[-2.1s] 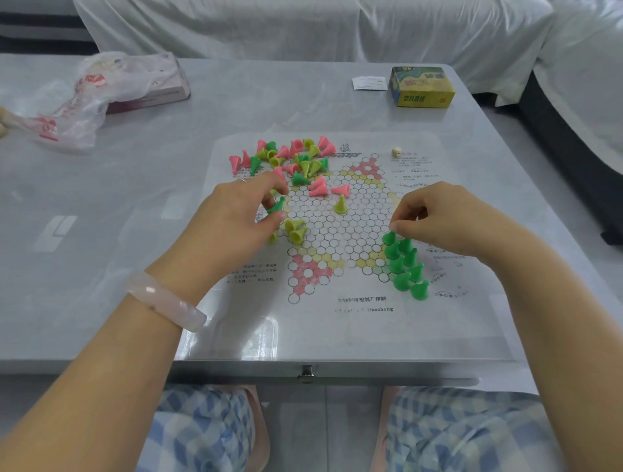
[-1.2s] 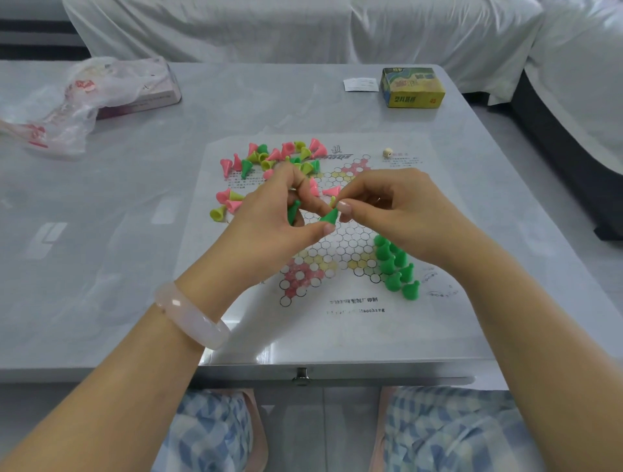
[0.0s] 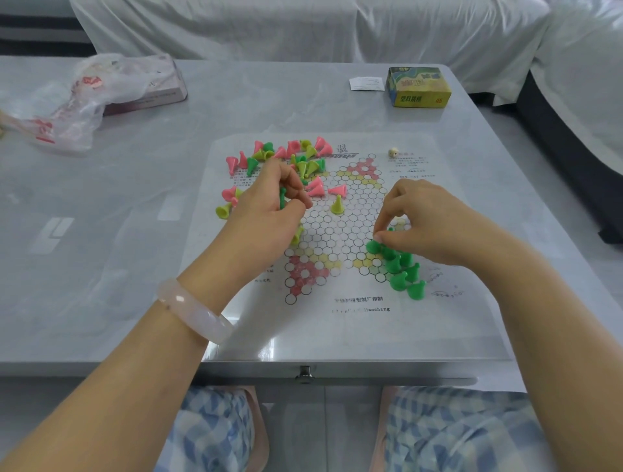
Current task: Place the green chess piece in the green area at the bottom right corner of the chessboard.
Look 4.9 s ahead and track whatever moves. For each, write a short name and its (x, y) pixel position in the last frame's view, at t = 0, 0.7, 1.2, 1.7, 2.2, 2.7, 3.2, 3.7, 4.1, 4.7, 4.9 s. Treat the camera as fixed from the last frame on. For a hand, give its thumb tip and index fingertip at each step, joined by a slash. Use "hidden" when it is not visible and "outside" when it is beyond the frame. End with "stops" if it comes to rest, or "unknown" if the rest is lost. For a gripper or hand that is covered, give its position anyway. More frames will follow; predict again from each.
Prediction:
green cone piece: (282, 198) (323, 234) (362, 217) (370, 212) (366, 210) (368, 252) (380, 261) stops
green cone piece: (252, 165) (252, 165) (252, 165) (252, 165) (265, 179) (284, 199) (304, 203) (326, 208) (343, 211) (359, 228) (377, 260)
green cone piece: (296, 180) (296, 180) hidden hidden hidden (257, 192) hidden hidden hidden hidden (314, 206)
left hand: (293, 203)/(306, 187) (343, 241)/(355, 174) (288, 186)/(305, 172) (242, 151)/(248, 139) (245, 161)/(244, 160) (281, 171)/(275, 177) (296, 153)/(298, 172) (306, 163)/(304, 176) (349, 187)/(340, 207) (352, 196)/(354, 208) (316, 209)/(337, 199)
right hand: (371, 233)/(370, 234) (331, 224)/(326, 222) (373, 204)/(369, 207) (380, 195)/(377, 199) (378, 192)/(373, 194) (366, 239)/(369, 240) (377, 251)/(381, 255) (373, 251)/(375, 254) (365, 221)/(363, 212) (371, 222)/(370, 223) (380, 257)/(385, 257)

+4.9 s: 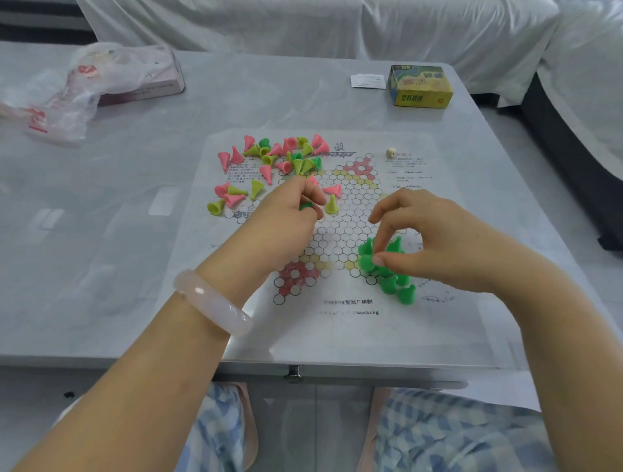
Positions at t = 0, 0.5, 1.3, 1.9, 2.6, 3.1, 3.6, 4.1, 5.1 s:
green cone piece: (367, 263) (372, 277) stops
green cone piece: (306, 205) (306, 208) (305, 207) (345, 228) (357, 220) (361, 207) (377, 193) (371, 196) (377, 196)
left hand: (308, 209)/(329, 199) (316, 210)/(322, 183) (317, 208)/(323, 179) (341, 214)/(344, 185) (350, 211)/(356, 183) (264, 127)/(273, 124) (264, 141)/(262, 144) (262, 154)/(254, 148) (318, 155)/(296, 163)
right hand: (370, 260)/(375, 261) (372, 268)/(375, 271) (370, 269)/(373, 272) (365, 217)/(352, 204) (359, 206)/(352, 204) (358, 191)/(353, 195) (372, 177)/(367, 183) (367, 178)/(361, 183) (374, 179)/(366, 184)

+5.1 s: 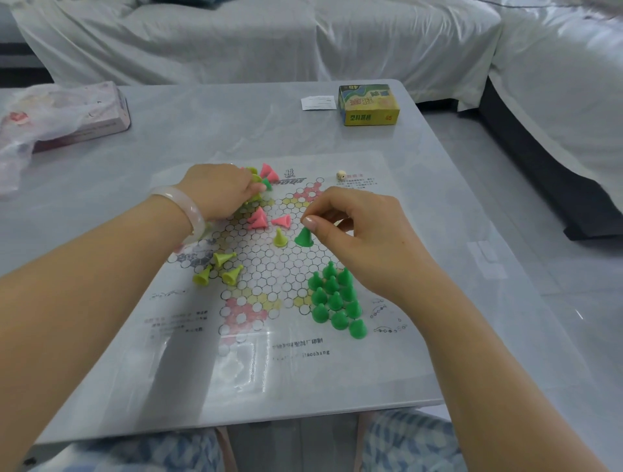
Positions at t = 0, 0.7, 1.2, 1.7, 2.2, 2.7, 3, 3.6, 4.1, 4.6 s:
green cone piece: (304, 237) (302, 260) (302, 260) (318, 241) (315, 262) (300, 292) stops
green cone piece: hidden (206, 203) (227, 234) (216, 227) (220, 229) (218, 228) (212, 229) (252, 248) (266, 267) (301, 310)
green cone piece: hidden hidden (181, 251) (165, 247) (170, 248) (167, 248) (161, 246) (205, 260) (205, 259) (201, 252)
left hand: (265, 186)/(243, 195) (196, 150)/(209, 199) (222, 228)/(223, 227) (207, 236)/(213, 218) (211, 237)/(219, 220) (208, 236)/(215, 220) (204, 235)/(211, 218) (242, 248)/(245, 240) (240, 248)/(242, 244) (217, 259)/(222, 228)
right hand: (304, 217)/(298, 222) (297, 246)/(293, 250) (296, 249)/(294, 251) (320, 226)/(312, 229) (312, 242)/(305, 247) (293, 281)/(288, 285) (293, 283)/(288, 286) (255, 253)/(244, 241) (267, 258)/(265, 257) (293, 300)/(294, 305)

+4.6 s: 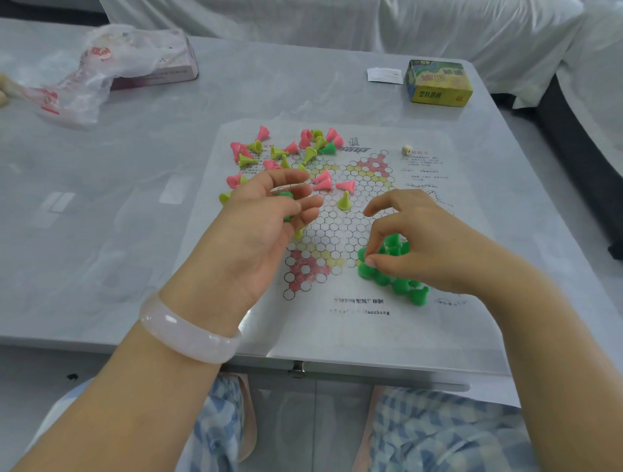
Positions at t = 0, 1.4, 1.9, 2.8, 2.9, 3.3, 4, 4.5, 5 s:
green cone piece: (286, 198) (347, 223) (355, 243) (350, 260) stops
green cone piece: (328, 149) (328, 149) (328, 149) (328, 149) (328, 149) (328, 149) (334, 145) (412, 160) (393, 205)
left hand: (297, 207)/(312, 177) (344, 224)/(342, 172) (313, 206)/(325, 188) (297, 192)/(309, 181) (295, 192)/(307, 181) (290, 164)/(299, 156) (334, 140)/(337, 141) (408, 151)/(415, 166) (390, 192)/(393, 211)
right hand: (363, 259)/(365, 262) (348, 229)/(335, 222) (355, 233)/(351, 230) (346, 254)/(342, 245) (341, 250)/(335, 240) (370, 188)/(356, 194) (464, 143)/(443, 143) (426, 154)/(423, 147) (397, 205)/(394, 203)

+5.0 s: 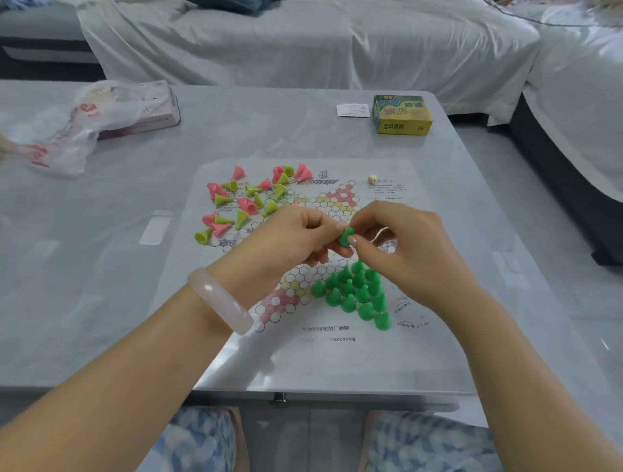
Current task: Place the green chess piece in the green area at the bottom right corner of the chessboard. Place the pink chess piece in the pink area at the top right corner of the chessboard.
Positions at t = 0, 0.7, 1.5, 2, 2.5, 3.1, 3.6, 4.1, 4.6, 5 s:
green cone piece: (347, 237) (369, 259) stops
pink cone piece: (292, 210) (292, 210) (292, 210) hidden hidden (307, 199) (319, 201) (384, 171) (372, 171) (352, 178)
pink cone piece: (308, 220) (308, 220) (308, 220) (308, 220) (308, 220) (308, 220) (308, 220) (308, 220) (285, 213) (285, 196)
yellow-green cone piece: hidden (261, 249) (231, 234) (218, 227) stops
yellow-green cone piece: hidden (258, 244) (230, 230) (225, 221) stops
yellow-green cone piece: hidden (249, 251) (215, 238) (194, 230) hidden hidden hidden hidden hidden hidden
left hand: (345, 226)/(349, 242) (268, 247)/(266, 234) (229, 230)/(234, 218) (305, 212)/(320, 190) (311, 209)/(317, 204) (308, 197)/(315, 194) (298, 204)/(305, 204) (282, 202)/(302, 191) (291, 211)/(295, 212) (286, 187)/(288, 202)
right hand: (351, 237)/(347, 236) (376, 256)/(371, 254) (383, 249)/(374, 242) (398, 224)/(383, 224) (401, 225)/(386, 225) (339, 205)/(317, 186) (323, 195)/(318, 192) (381, 172)/(379, 165) (368, 172)/(367, 169) (355, 174)/(351, 173)

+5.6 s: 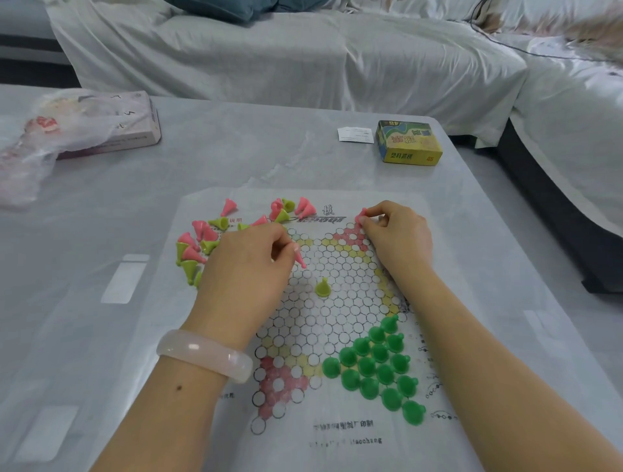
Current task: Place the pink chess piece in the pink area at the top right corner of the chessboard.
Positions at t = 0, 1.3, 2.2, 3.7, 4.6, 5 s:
pink cone piece: (299, 258) (372, 227) (363, 229) (363, 229) (363, 229) hidden
pink cone piece: hidden (307, 251) (306, 238) (366, 241) stops
pink cone piece: (260, 222) (260, 222) (260, 222) (256, 213) (290, 221) (310, 225)
left hand: (293, 236)/(296, 251) (301, 249)/(318, 242) (302, 231)/(307, 239) (252, 223)/(256, 222) (262, 212)/(271, 218) (300, 214)/(315, 229)
right hand: (362, 213)/(360, 214) (373, 218)/(371, 218) (373, 212)/(368, 212) (372, 234)/(368, 233) (376, 229)/(375, 222) (324, 227)/(317, 213)

